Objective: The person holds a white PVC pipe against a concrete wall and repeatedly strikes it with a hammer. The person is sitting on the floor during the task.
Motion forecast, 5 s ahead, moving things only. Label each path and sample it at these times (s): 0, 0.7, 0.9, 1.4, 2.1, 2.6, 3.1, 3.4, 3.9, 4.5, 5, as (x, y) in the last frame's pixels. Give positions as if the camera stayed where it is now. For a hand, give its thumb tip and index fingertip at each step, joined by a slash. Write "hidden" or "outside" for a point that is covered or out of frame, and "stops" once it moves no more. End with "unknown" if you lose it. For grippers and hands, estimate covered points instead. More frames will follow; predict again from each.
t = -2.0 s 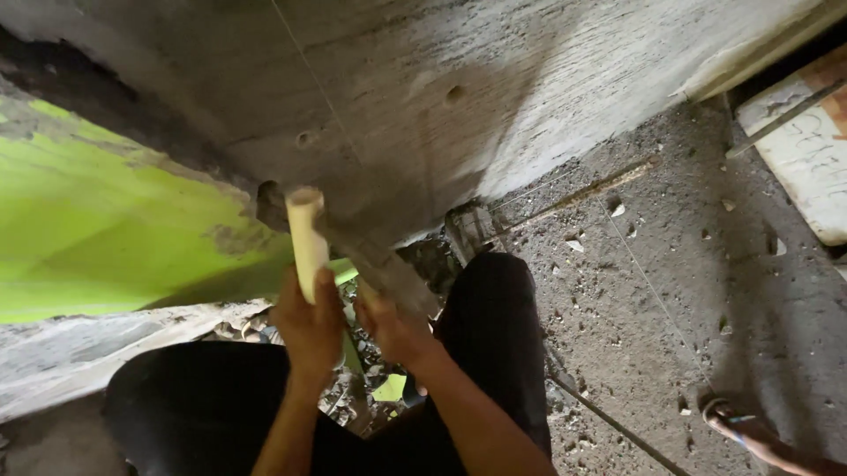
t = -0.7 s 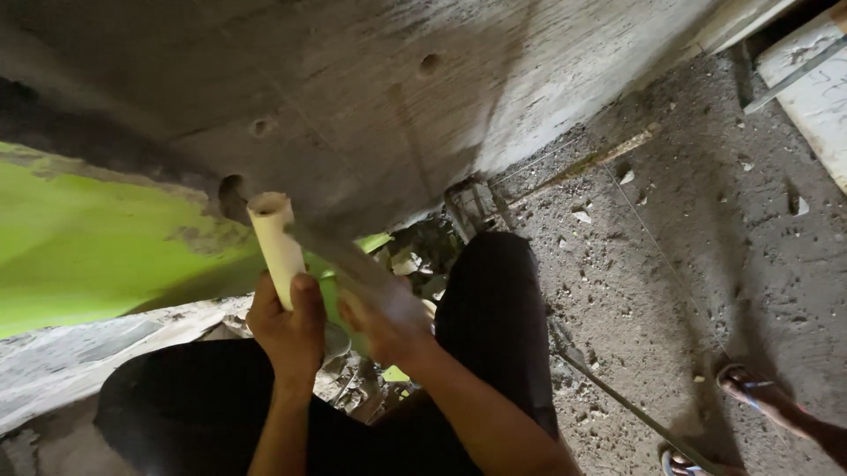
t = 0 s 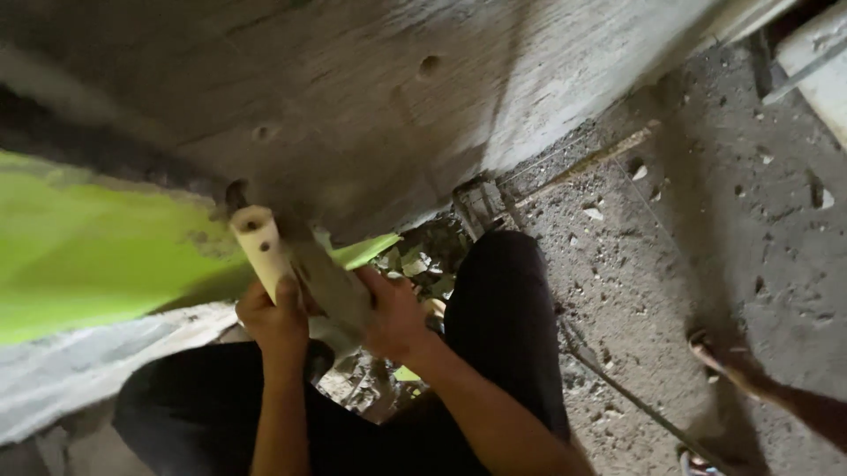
white PVC pipe: (269, 260) (274, 249) (291, 259) (289, 271) (281, 259) (285, 249) (281, 260) (281, 259) (275, 249) (289, 258) (279, 251)
metal-headed hammer: (331, 286) (328, 271) (357, 299) (391, 373) (356, 347) (366, 288) (375, 336) (334, 307) (335, 298) (356, 301) (336, 346)
left hand: (282, 278)/(293, 296) (295, 263)/(293, 283) (309, 275)/(303, 288) (307, 283)/(309, 300) (299, 272)/(301, 288) (302, 262)/(305, 269) (305, 280)/(313, 297) (302, 278)/(310, 293) (289, 270)/(298, 283) (304, 274)/(306, 298) (302, 264)/(303, 284)
right hand: (351, 316)/(345, 291) (340, 307)/(343, 294) (344, 311)/(353, 298) (359, 311)/(370, 304) (348, 319)/(344, 308) (354, 295)/(376, 290) (347, 338)/(352, 337) (341, 324)/(341, 309) (349, 315)/(350, 296) (348, 324)/(344, 293) (340, 337)/(341, 324)

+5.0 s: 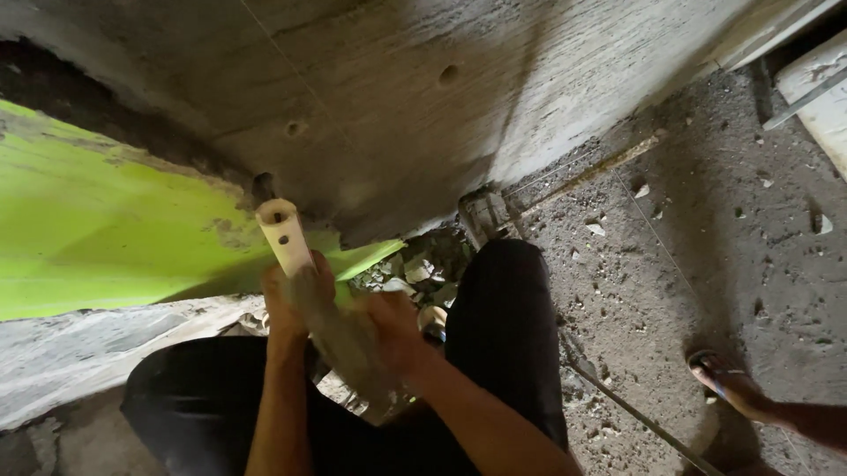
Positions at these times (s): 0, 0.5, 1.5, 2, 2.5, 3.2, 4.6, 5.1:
white PVC pipe: (290, 247) (296, 232) (293, 245) (297, 238) (298, 245) (308, 239) (310, 244) (302, 246)
metal-headed hammer: (343, 341) (313, 286) (342, 275) (413, 247) (416, 240) (418, 236) (415, 240) (411, 240)
left hand: (312, 260)/(312, 280) (306, 264)/(307, 278) (314, 259)/(314, 273) (323, 254)/(311, 280) (327, 259)/(329, 285) (337, 249)/(325, 281) (338, 256)/(318, 286) (327, 256)/(331, 273)
right hand: (348, 333)/(349, 320) (344, 332)/(346, 299) (369, 296)/(360, 303) (416, 279)/(378, 237) (418, 272)/(392, 278) (422, 264)/(386, 261) (417, 264)/(388, 288) (412, 259)/(379, 287)

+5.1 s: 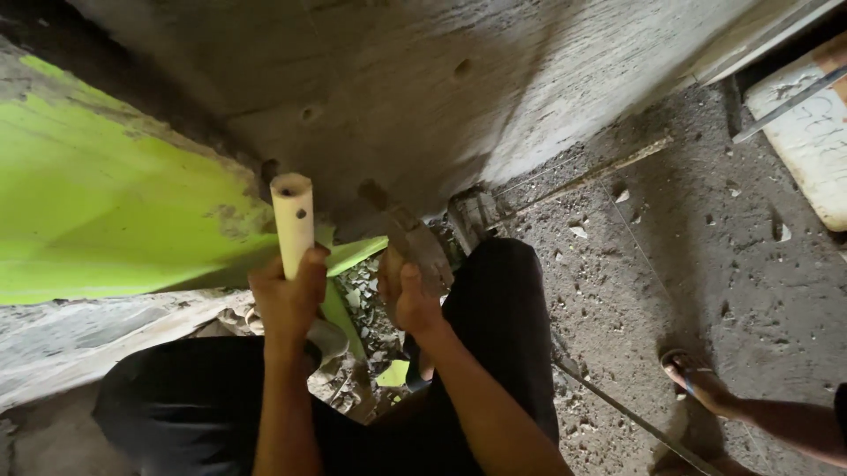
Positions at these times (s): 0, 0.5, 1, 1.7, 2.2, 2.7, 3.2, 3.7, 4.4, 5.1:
white PVC pipe: (296, 235) (316, 243) (312, 250) (301, 228) (306, 242) (298, 241) (293, 236) (279, 240) (303, 239) (309, 255)
metal-headed hammer: (410, 231) (416, 227) (417, 223) (415, 221) (424, 232) (386, 293) (365, 263) (389, 256) (405, 270) (409, 256)
left hand: (322, 247)/(326, 264) (350, 254)/(326, 281) (343, 270)/(318, 296) (327, 245)/(316, 289) (335, 254)/(322, 299) (327, 253)/(317, 288) (321, 247)/(311, 278) (294, 256)/(314, 281) (328, 246)/(318, 288) (331, 265)/(318, 297)
right hand: (412, 250)/(376, 278) (419, 257)/(385, 286) (419, 256)/(387, 285) (416, 250)/(386, 265) (413, 265)/(397, 291) (360, 290)/(356, 277) (348, 258)/(332, 258) (400, 290)/(351, 245) (389, 312)/(368, 309) (416, 298)/(368, 234)

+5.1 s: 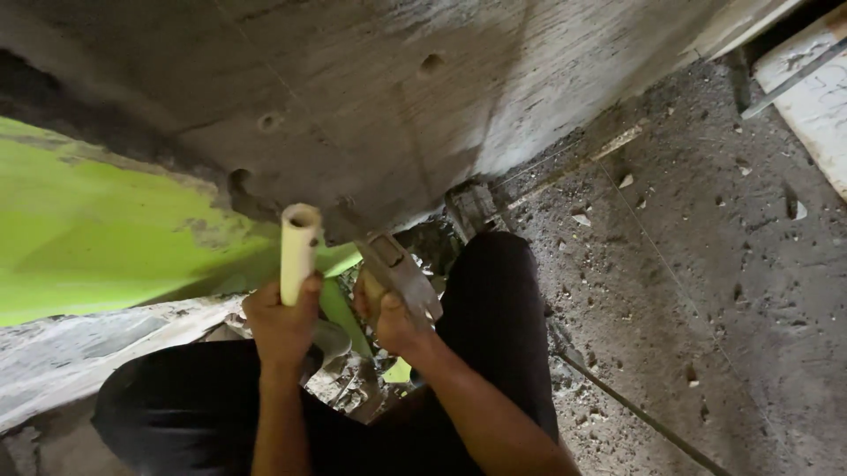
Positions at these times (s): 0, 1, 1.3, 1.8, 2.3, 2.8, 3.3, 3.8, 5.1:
white PVC pipe: (296, 262) (263, 249) (268, 252) (263, 247) (272, 255) (258, 251) (264, 260) (260, 257) (271, 253)
metal-headed hammer: (392, 259) (351, 304) (364, 257) (376, 338) (377, 298) (377, 287) (356, 281) (331, 274) (330, 348)
left hand: (319, 270)/(308, 303) (285, 257)/(299, 289) (290, 257)/(295, 290) (287, 257)/(291, 271) (294, 264)/(294, 296) (279, 256)/(293, 283) (289, 268)/(307, 303) (276, 267)/(292, 298) (291, 263)/(293, 288)
right hand: (398, 302)/(351, 238) (344, 329)/(342, 321) (365, 301)/(341, 320) (347, 300)/(359, 296) (391, 332)/(354, 308) (403, 337)/(347, 300) (336, 312)/(325, 285) (330, 294)/(289, 238) (337, 325)/(324, 311)

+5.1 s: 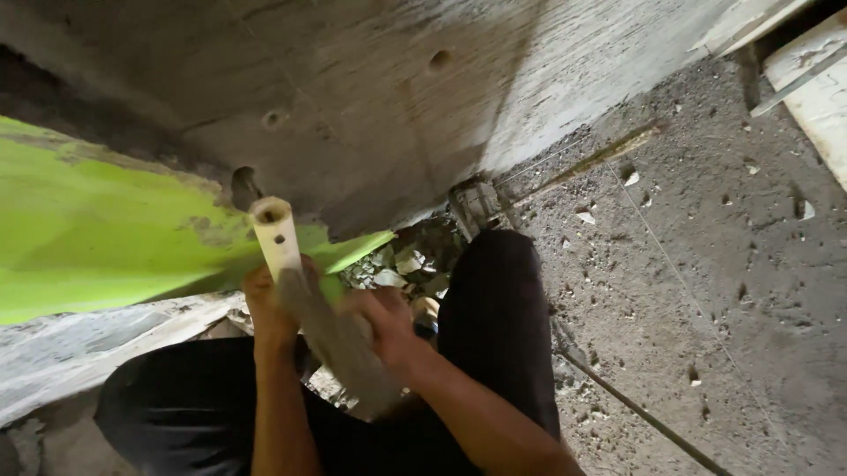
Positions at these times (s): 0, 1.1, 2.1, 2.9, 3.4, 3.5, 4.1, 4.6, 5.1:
white PVC pipe: (281, 249) (282, 242) (276, 234) (301, 250) (293, 227) (293, 229) (293, 227) (302, 236) (302, 237)
metal-headed hammer: (339, 344) (364, 355) (381, 311) (374, 275) (364, 286) (356, 264) (350, 255) (384, 306) (370, 251)
left hand: (299, 259)/(302, 283) (290, 252)/(309, 270) (299, 243)/(304, 276) (319, 258)/(331, 292) (309, 240)/(319, 275) (314, 243)/(322, 285) (310, 242)/(314, 278) (316, 249)/(327, 281) (325, 241)/(311, 277)
right hand: (346, 321)/(333, 307) (353, 323)/(351, 323) (361, 298)/(369, 295) (364, 288)/(347, 282) (354, 303)/(358, 303) (352, 298)/(351, 287) (354, 267)/(359, 282) (373, 334)/(357, 279) (366, 270)/(343, 241)

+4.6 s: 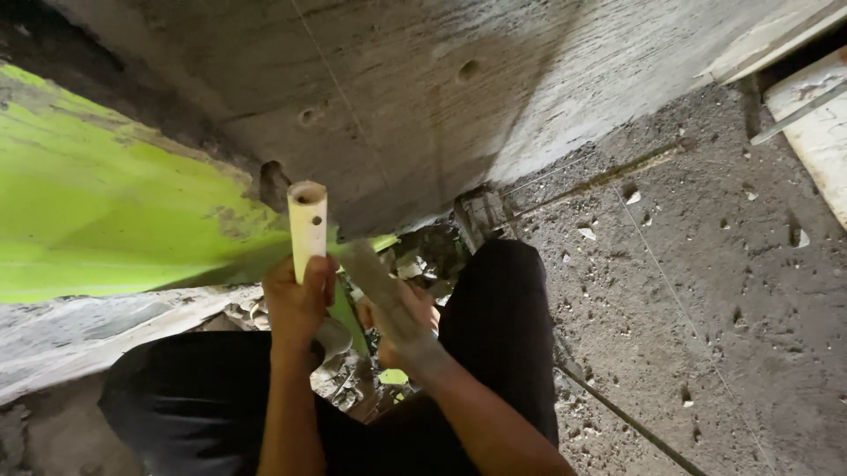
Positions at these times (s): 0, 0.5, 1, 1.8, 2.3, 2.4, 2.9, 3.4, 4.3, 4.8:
white PVC pipe: (310, 239) (309, 240) (293, 240) (295, 237) (299, 256) (299, 254) (293, 231) (294, 242) (303, 223) (297, 234)
metal-headed hammer: (392, 312) (378, 257) (362, 276) (389, 308) (371, 272) (370, 288) (344, 257) (385, 330) (364, 288) (387, 308)
left hand: (324, 253)/(333, 285) (333, 246)/(317, 280) (312, 251)/(315, 284) (308, 246)/(323, 285) (320, 270)/(317, 295) (317, 266)/(321, 297) (311, 245)/(314, 281) (304, 260)/(327, 266) (315, 240)/(321, 269) (318, 248)/(322, 284)
right hand: (380, 339)/(366, 285) (374, 275)/(351, 246) (362, 313)/(344, 282) (373, 338)/(350, 312) (375, 294)/(349, 308) (350, 295)/(348, 310) (352, 294)/(352, 296) (357, 315)/(364, 324) (351, 307)/(353, 295) (362, 305)/(367, 311)

